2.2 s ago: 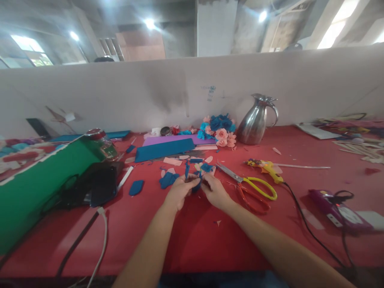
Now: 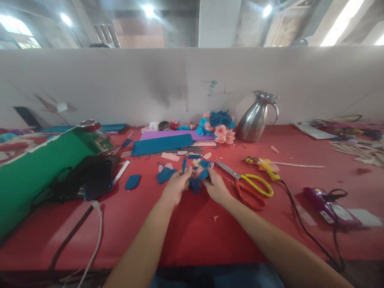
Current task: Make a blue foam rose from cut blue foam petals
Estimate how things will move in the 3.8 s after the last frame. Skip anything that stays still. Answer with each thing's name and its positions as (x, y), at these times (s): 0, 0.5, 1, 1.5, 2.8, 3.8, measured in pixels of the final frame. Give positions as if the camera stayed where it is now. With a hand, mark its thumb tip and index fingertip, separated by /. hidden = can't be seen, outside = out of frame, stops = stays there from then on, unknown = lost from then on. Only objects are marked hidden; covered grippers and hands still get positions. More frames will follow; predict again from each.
blue foam rose bud on a stem: (184, 165) (176, 166) (184, 165) (187, 168) (186, 169) (181, 165)
single blue foam petal: (203, 174) (208, 170) (194, 170) (195, 174) (200, 175) (190, 183)
left hand: (195, 167)/(195, 174) (185, 169)/(182, 166) (199, 173)/(195, 177) (205, 181)/(198, 178) (200, 175)/(197, 176) (194, 169)/(191, 174)
right hand: (203, 179)/(200, 177) (206, 174)/(203, 170) (200, 176)/(201, 174) (202, 172)/(203, 175) (203, 172)/(205, 174) (211, 224)/(206, 216)

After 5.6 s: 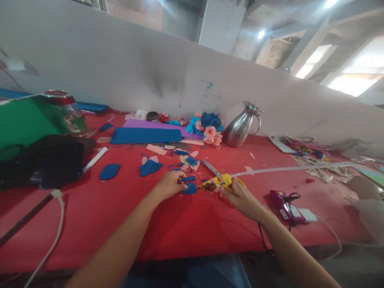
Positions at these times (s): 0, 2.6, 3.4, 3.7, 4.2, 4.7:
blue foam rose bud on a stem: (188, 179) (154, 157) (175, 154) (178, 154) (187, 159) (189, 162)
single blue foam petal: (190, 189) (176, 157) (196, 157) (193, 159) (193, 161) (191, 164)
yellow hot glue gun: (221, 182) (240, 165) stops
left hand: (186, 187)/(185, 185) (176, 161)/(169, 162) (180, 161)/(178, 164) (181, 163)/(175, 164) (186, 168)/(181, 169) (187, 169)/(181, 172)
right hand: (220, 188)/(223, 188) (172, 168)/(175, 165) (197, 162)/(200, 163) (197, 161)/(199, 163) (197, 160)/(197, 162) (194, 163)/(193, 163)

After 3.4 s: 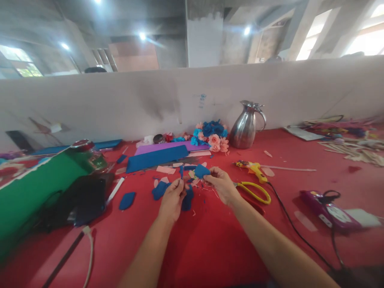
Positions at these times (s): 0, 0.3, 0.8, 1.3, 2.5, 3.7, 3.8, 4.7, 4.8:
blue foam rose bud on a stem: (182, 172) (185, 172) (194, 175) (196, 178) stops
single blue foam petal: (202, 171) (200, 174) (200, 176) (199, 179) stops
left hand: (187, 179)/(186, 182) (188, 181)/(184, 183) (194, 185)/(190, 186) (195, 186)/(191, 189) (196, 188)/(192, 188) stops
right hand: (204, 176)/(208, 177) (203, 176)/(206, 177) (203, 175)/(205, 176) (201, 178)/(201, 178) (202, 179)/(200, 179) (200, 178)/(196, 181) stops

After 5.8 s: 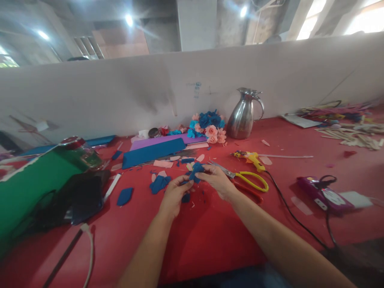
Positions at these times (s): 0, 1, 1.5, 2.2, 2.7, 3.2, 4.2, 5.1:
blue foam rose bud on a stem: (194, 172) (197, 171) (194, 169) (195, 170) (193, 169) (192, 169) (195, 169) (184, 184)
right hand: (195, 175)/(195, 176) (196, 176)/(195, 177) (197, 175)/(198, 177) (196, 175)/(198, 179) (198, 177)/(190, 178) (195, 178)/(187, 176) (194, 175)/(197, 178) (193, 174)/(194, 176)

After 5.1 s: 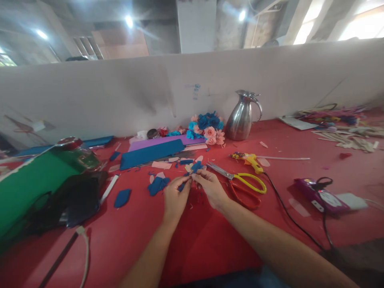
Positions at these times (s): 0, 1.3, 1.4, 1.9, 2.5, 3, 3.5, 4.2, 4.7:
blue foam rose bud on a stem: (182, 186) (186, 177) (185, 177) (184, 175) (184, 170) (183, 168) (182, 167) (191, 167) (191, 167)
right hand: (192, 176)/(192, 178) (184, 190)/(189, 190) (184, 189)/(188, 190) (186, 187)/(186, 189) (185, 186)/(183, 190) (188, 186)/(183, 189) (189, 180)/(189, 179) (191, 177)/(191, 180) (191, 177)/(190, 179)

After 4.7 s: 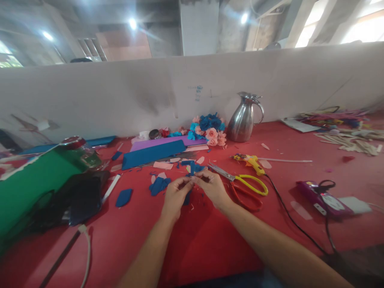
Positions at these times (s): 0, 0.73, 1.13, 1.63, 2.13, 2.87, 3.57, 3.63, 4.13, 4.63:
blue foam rose bud on a stem: (193, 168) (193, 167) (187, 167) stops
yellow hot glue gun: (252, 162) (252, 162) (252, 162) (252, 162) (241, 151) (203, 169) (204, 170) (204, 169) (208, 166) (250, 161)
left hand: (196, 182)/(195, 183) (197, 181)/(197, 185) (192, 179)/(191, 182) (189, 178)/(189, 179) (188, 179)/(189, 180) (184, 179)/(186, 180) (186, 179)/(187, 181) stops
right hand: (193, 177)/(192, 180) (194, 175)/(193, 180) (195, 174)/(193, 178) (258, 165)/(261, 168) (238, 164)/(239, 162) (207, 177)/(209, 170) (208, 178)/(208, 170) (207, 178)/(208, 169) (210, 174)/(212, 167) (253, 159)/(256, 162)

